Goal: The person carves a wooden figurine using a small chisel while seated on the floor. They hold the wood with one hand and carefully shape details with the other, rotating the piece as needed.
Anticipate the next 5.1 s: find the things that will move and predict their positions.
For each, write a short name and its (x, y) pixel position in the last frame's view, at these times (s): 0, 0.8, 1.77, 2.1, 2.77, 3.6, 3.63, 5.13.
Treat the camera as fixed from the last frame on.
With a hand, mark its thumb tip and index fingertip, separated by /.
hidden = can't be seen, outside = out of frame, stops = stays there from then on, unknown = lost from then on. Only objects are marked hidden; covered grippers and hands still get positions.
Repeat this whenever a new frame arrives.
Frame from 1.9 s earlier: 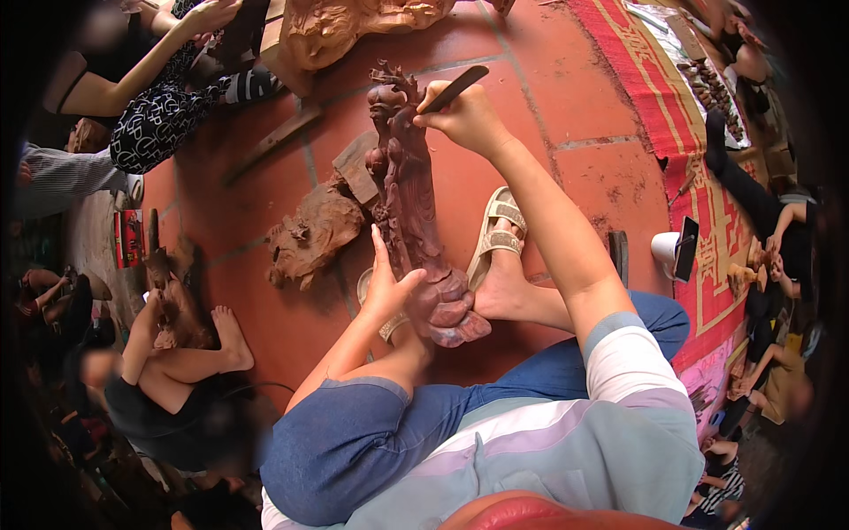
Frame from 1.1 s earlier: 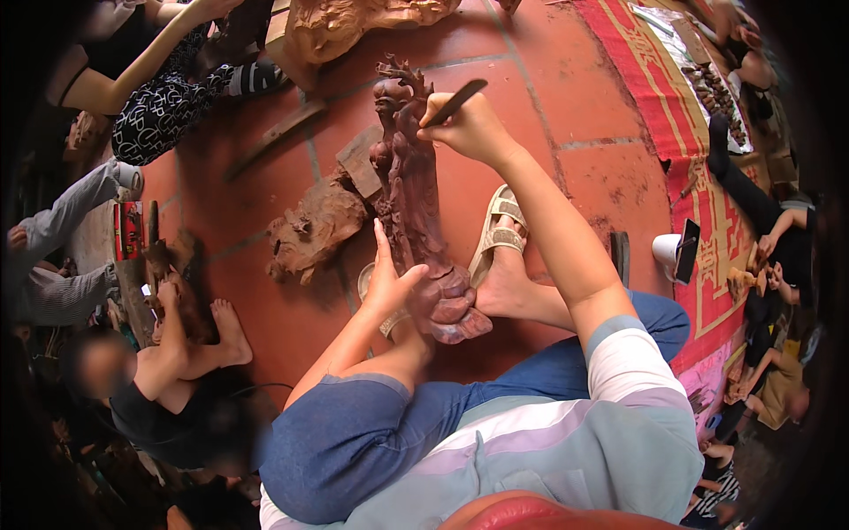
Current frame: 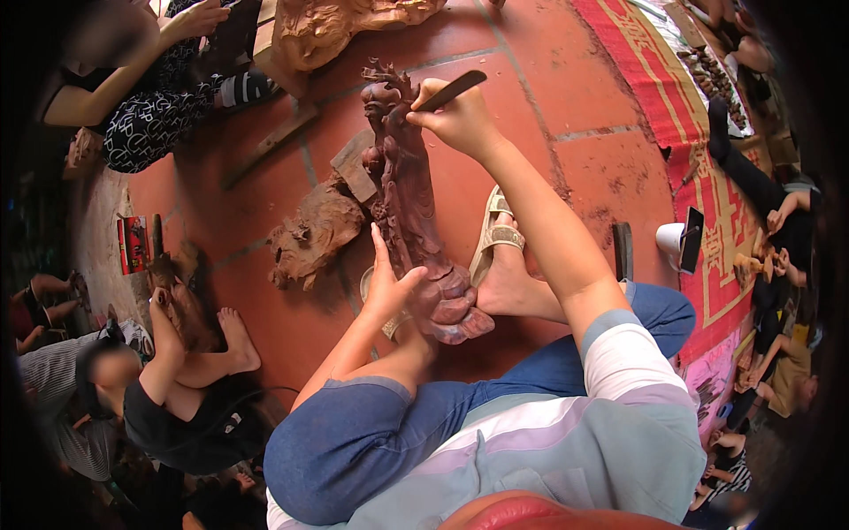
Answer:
flat metal chisel: (448, 93) (438, 89) (453, 113) (438, 99) (442, 94) (440, 103) (436, 97) (449, 101)

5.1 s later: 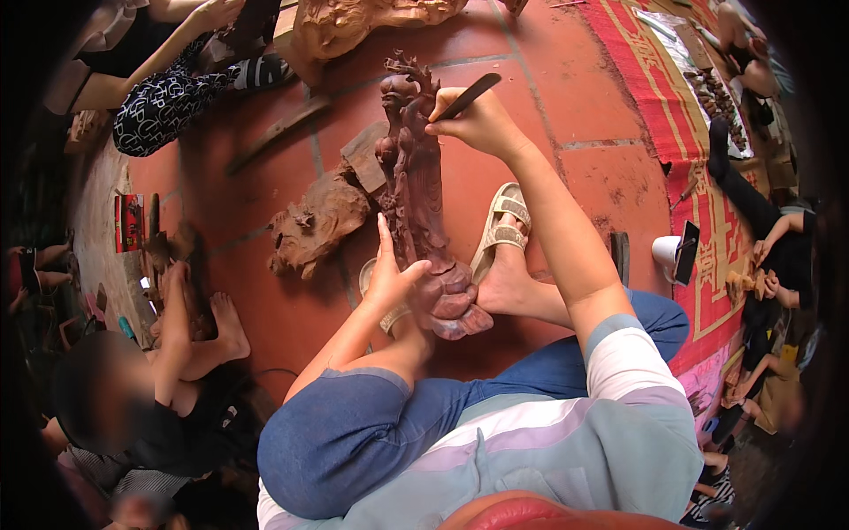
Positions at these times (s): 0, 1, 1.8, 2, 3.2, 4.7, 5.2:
flat metal chisel: (466, 98) (460, 92) (473, 87) (461, 79) (467, 88) (464, 152) (465, 160)
right hand: (429, 122)/(438, 113) (428, 125)/(438, 115) (426, 115)/(436, 104) (423, 114)/(432, 104) (427, 111)/(439, 106) (433, 143)/(440, 146) (438, 143)/(442, 144)

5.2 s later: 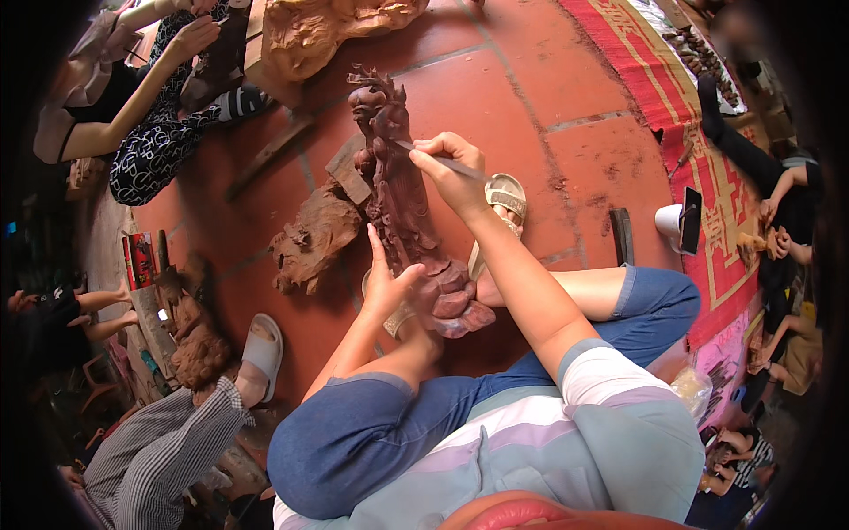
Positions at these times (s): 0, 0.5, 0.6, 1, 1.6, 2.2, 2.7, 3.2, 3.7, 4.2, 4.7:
flat metal chisel: (444, 160) (441, 160) (447, 143) (440, 161) (448, 140) (434, 161) (443, 151) (447, 162) (453, 166) (453, 174) (454, 150)

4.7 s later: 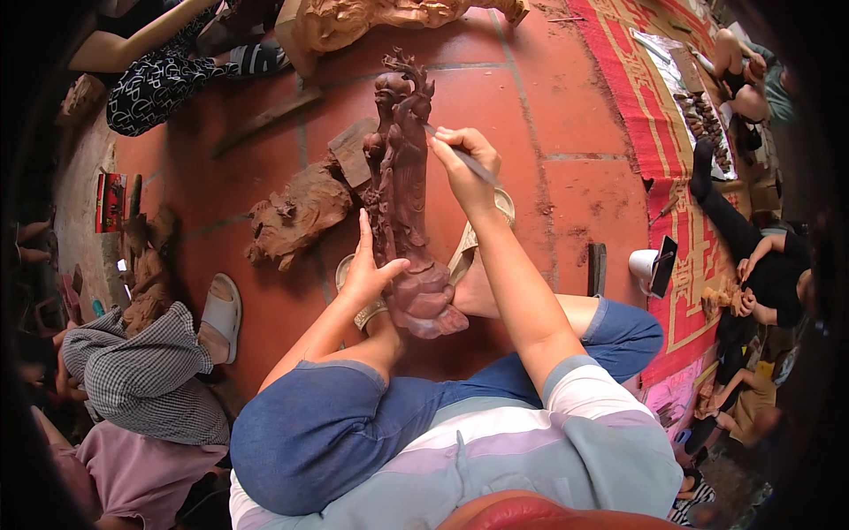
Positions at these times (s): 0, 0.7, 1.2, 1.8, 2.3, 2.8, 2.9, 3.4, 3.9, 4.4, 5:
flat metal chisel: (464, 156) (477, 155) (475, 165) (465, 162) (459, 165) (457, 159) (473, 165) (458, 161) (454, 170) (451, 160) (450, 156)
right hand: (437, 142)/(441, 141) (445, 145)/(448, 144) (444, 146)/(449, 147) (432, 140)/(436, 142) (428, 147)/(432, 145) (429, 145)/(433, 144) (440, 153)/(445, 153) (425, 155)/(430, 151) stops

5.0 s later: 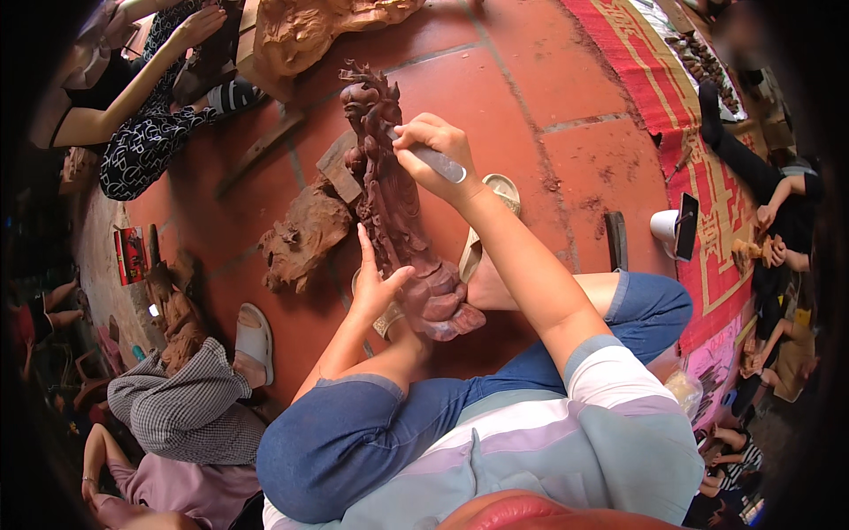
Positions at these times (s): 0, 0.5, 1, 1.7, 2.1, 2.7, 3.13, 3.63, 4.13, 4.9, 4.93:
flat metal chisel: (431, 156) (440, 158) (441, 174) (438, 173) (447, 180) (457, 169) (441, 139) (441, 122) (457, 136) (459, 156) (462, 161)
right hand: (406, 157)/(407, 150) (412, 158)/(412, 154) (410, 165)/(413, 161) (408, 159)/(410, 155) (410, 165)/(416, 161) (422, 161)/(425, 158) (407, 150)/(411, 145) (415, 143)/(406, 141) (407, 146)/(407, 145) (403, 147)/(410, 150) (405, 149)/(411, 151)

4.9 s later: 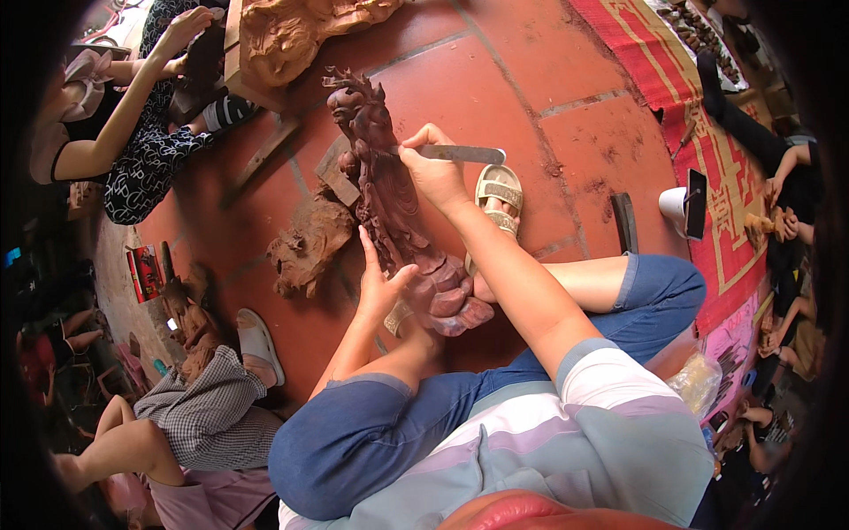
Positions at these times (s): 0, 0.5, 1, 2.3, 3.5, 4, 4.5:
flat metal chisel: (456, 154) (457, 155) (459, 150) (470, 127) (553, 190) (553, 185) (551, 180)
left hand: (415, 267)/(358, 227) (416, 268)/(360, 228) (412, 265)/(357, 225) (434, 261)/(371, 220) unknown
right hand: (398, 147)/(404, 148) (396, 146)/(403, 147) (399, 144)/(407, 147) (420, 128)/(424, 128) (513, 178)/(515, 172) (512, 174)/(513, 167) (519, 171)/(518, 165)

